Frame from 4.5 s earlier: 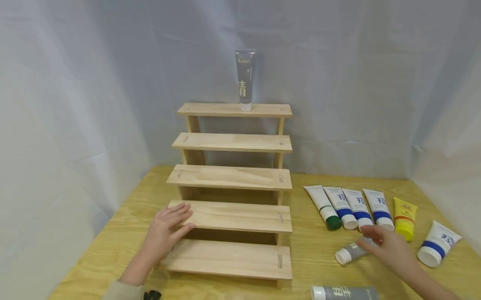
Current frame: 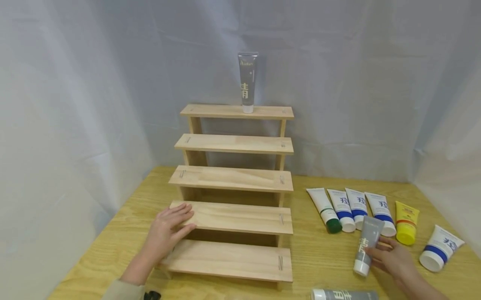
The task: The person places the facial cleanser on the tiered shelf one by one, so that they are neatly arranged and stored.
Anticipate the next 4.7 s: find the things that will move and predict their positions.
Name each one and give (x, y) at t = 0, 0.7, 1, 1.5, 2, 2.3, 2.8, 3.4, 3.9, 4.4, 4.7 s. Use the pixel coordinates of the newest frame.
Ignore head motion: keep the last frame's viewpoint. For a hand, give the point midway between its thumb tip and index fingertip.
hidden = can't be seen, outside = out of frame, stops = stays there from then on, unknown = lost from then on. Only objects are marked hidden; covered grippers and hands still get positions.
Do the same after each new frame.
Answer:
gray cleanser tube with white cap: hidden hidden (362, 228) (357, 216) (353, 206) (347, 198) (330, 181) (313, 165) (302, 159) (289, 154) hidden

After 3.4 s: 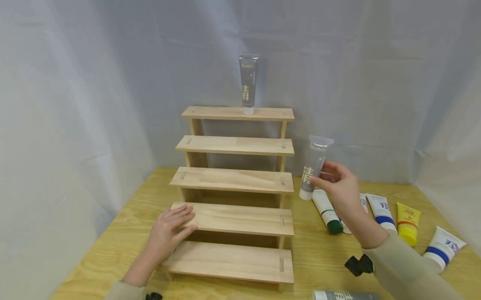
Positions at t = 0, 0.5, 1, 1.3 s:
gray cleanser tube with white cap: (313, 167) (302, 160) (289, 155) hidden
right hand: (306, 172) (296, 166) (279, 159) unknown

